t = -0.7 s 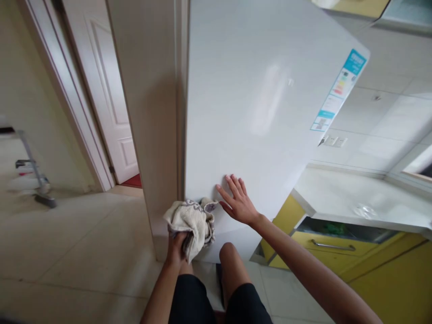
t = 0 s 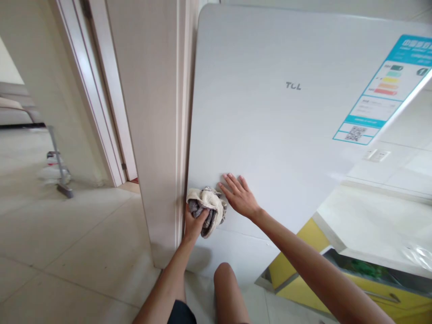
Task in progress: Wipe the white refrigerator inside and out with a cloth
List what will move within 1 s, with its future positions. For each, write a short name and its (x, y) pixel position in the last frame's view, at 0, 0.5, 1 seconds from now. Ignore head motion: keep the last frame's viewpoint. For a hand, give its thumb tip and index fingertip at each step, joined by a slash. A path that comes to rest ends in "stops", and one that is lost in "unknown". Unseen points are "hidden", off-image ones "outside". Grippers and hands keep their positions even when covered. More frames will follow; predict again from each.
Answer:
beige and grey cloth: (207, 209) (212, 206) (224, 213)
left hand: (207, 208)/(198, 200) (214, 201)/(204, 194) (229, 208)/(216, 197)
right hand: (229, 194)/(218, 185) (228, 194)/(217, 184) (244, 227)/(245, 200)

